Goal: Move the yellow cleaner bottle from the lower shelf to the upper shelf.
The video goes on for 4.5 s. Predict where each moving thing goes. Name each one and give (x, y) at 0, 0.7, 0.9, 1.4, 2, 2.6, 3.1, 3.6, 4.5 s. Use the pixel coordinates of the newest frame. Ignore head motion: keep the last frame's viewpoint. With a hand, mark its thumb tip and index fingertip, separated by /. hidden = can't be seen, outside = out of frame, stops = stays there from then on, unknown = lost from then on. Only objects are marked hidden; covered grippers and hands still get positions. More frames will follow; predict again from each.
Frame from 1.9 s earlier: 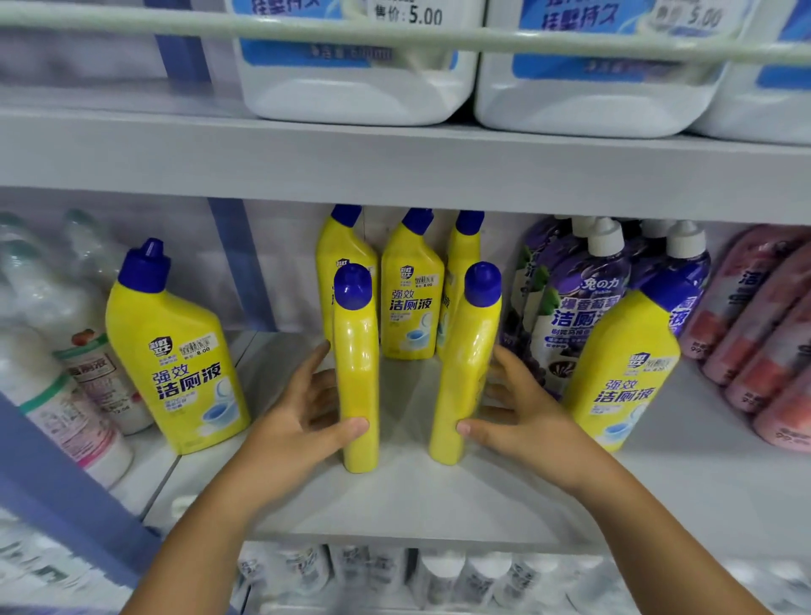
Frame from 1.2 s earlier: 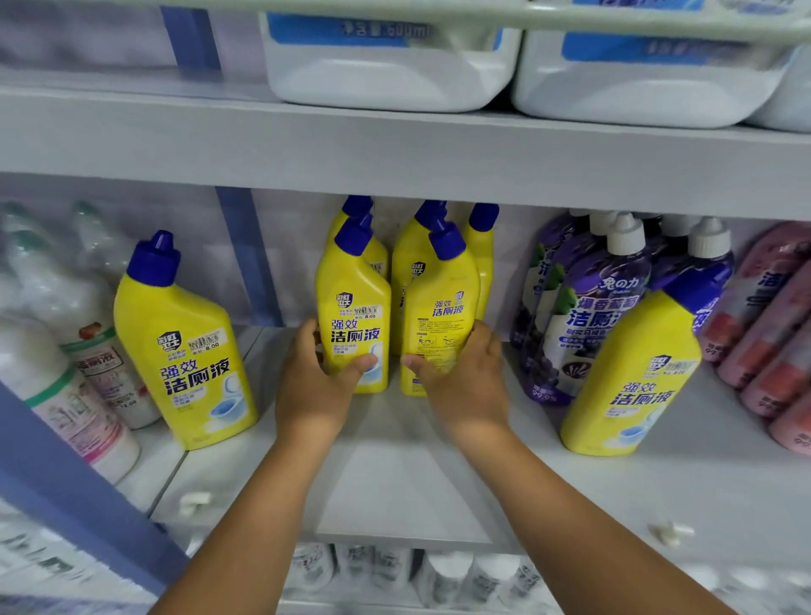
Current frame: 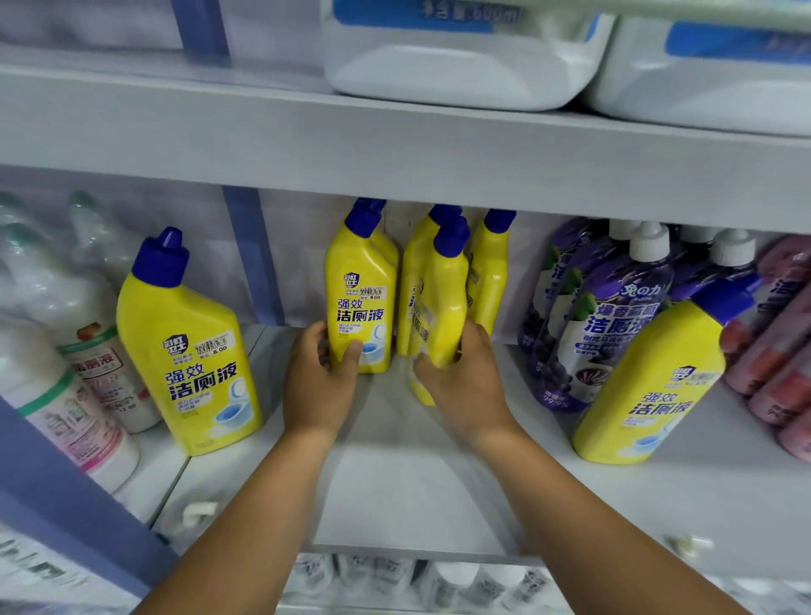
yellow cleaner bottle with blue cap: (360, 294) (362, 290) (368, 290) (367, 288) (369, 289) (390, 262) stops
yellow cleaner bottle with blue cap: (440, 311) (437, 298) (440, 298) (435, 295) (436, 294) (423, 256) stops
yellow cleaner bottle with blue cap: (189, 355) (189, 355) (189, 355) (189, 355) (189, 355) (189, 355) (291, 345) (358, 308) (362, 310)
yellow cleaner bottle with blue cap: (488, 275) (488, 275) (488, 275) (488, 275) (488, 275) (496, 280) (499, 346) (447, 320) (435, 315)
left hand: (359, 343)/(339, 329) (362, 338)/(338, 328) (361, 339)/(351, 323) (367, 327)/(357, 314) (360, 324)/(353, 321) (211, 377)/(138, 344) (292, 367)/(284, 341) (355, 326)/(343, 307) (359, 334)/(343, 303)
right hand: (417, 353)/(440, 312) (427, 339)/(457, 305) (430, 348)/(460, 309) (425, 339)/(457, 304) (433, 333)/(446, 309) (483, 299)/(513, 282) (512, 367)/(518, 345) (465, 341)/(462, 319) (444, 346)/(455, 317)

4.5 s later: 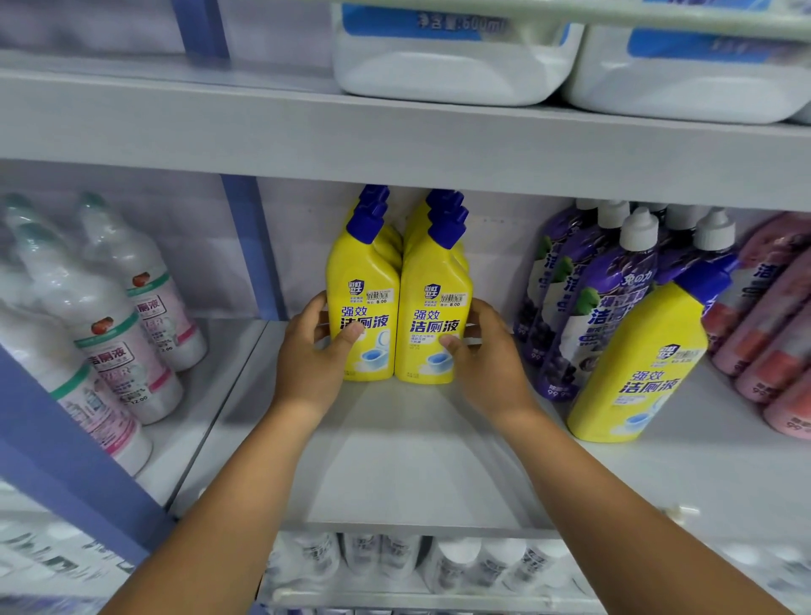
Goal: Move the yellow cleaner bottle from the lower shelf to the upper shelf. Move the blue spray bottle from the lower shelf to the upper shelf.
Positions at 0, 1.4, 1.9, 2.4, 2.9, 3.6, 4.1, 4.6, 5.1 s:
yellow cleaner bottle with blue cap: (362, 302) (391, 285) (391, 285) (391, 285) (391, 285) (391, 285) hidden hidden hidden
yellow cleaner bottle with blue cap: (433, 304) (454, 305) (446, 310) (437, 305) (439, 305) (567, 365) hidden hidden hidden
yellow cleaner bottle with blue cap: (640, 359) (562, 372) (363, 333) (361, 324) (360, 325) (499, 396) hidden hidden hidden
left hand: (361, 325)/(344, 296) (544, 388)/(522, 346) (361, 346)/(346, 319) (356, 343)/(341, 307) (358, 352)/(338, 329) outside/(775, 445) outside outside outside
right hand: (443, 335)/(452, 307) (607, 392)/(599, 364) (441, 337)/(452, 319) (439, 331)/(444, 317) (439, 332)/(444, 316) outside outside outside outside

